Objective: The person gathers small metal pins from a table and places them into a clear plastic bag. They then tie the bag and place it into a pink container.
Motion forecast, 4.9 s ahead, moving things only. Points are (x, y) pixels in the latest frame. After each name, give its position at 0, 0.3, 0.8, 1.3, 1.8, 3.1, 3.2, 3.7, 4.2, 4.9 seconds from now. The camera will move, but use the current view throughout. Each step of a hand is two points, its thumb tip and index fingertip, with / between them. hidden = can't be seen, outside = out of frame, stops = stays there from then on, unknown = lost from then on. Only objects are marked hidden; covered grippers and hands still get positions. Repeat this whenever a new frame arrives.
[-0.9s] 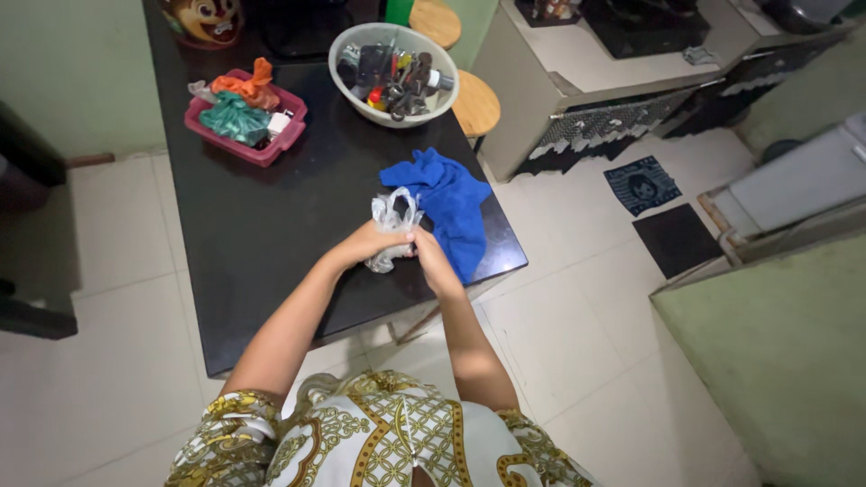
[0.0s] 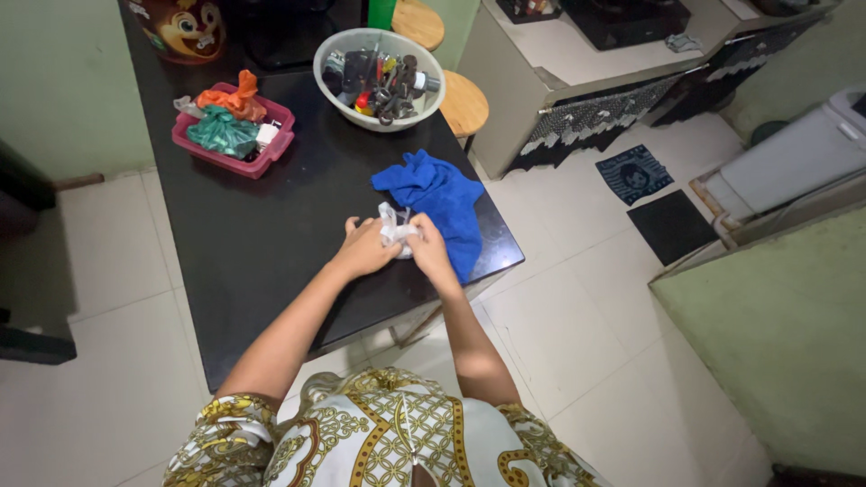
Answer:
clear plastic bag of metal pins: (395, 235) (404, 241) (399, 241) (408, 249) (407, 249) (419, 243) (418, 245) (417, 244) (414, 230) (365, 240)
left hand: (396, 248)/(395, 232) (403, 246)/(403, 231) (397, 206)/(402, 227) (405, 231)/(409, 237) (401, 227)/(401, 235) (415, 245)/(413, 233) (411, 244)/(412, 233) (406, 240)/(405, 233) (402, 225)/(405, 218) (382, 205)/(386, 214)
right hand: (409, 235)/(409, 229) (413, 232)/(420, 217) (417, 240)/(419, 202) (422, 242)/(418, 228) (415, 243)/(414, 228) (420, 239)/(421, 231) (419, 243)/(419, 233) (419, 239)/(426, 222) (422, 223)/(420, 216) (386, 218)/(384, 211)

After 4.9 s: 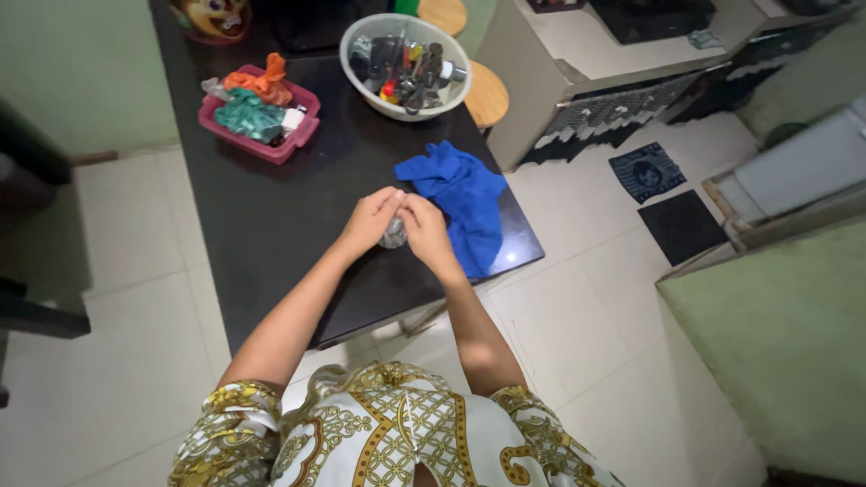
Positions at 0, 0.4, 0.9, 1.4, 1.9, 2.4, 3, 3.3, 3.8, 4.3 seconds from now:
clear plastic bag of metal pins: (392, 230) (336, 233) (247, 192) (199, 115) (185, 136) stops
pink plastic container: (260, 119) (260, 119) (260, 119) (250, 140) (242, 154) (244, 164) (242, 162) (245, 136) stops
white round bowl of tools: (405, 68) (405, 68) (405, 68) (405, 68) (392, 78) (388, 85) (344, 126) (351, 107) stops
left hand: (399, 195)/(402, 204) (372, 223)/(371, 232) (296, 173)/(303, 166) (252, 164)/(222, 157) (219, 171)/(195, 153) (208, 179)/(203, 169) (201, 172)/(172, 154) (263, 180)/(252, 162) (298, 186)/(293, 193) (295, 181)/(292, 187)
right hand: (403, 209)/(401, 201) (395, 185)/(394, 189) (320, 200)/(321, 191) (300, 132)/(284, 114) (402, 118)/(440, 136) (398, 130)/(439, 121) (380, 171)/(419, 154) (348, 200)/(349, 189) (329, 181)/(340, 188) (329, 180)/(339, 185)

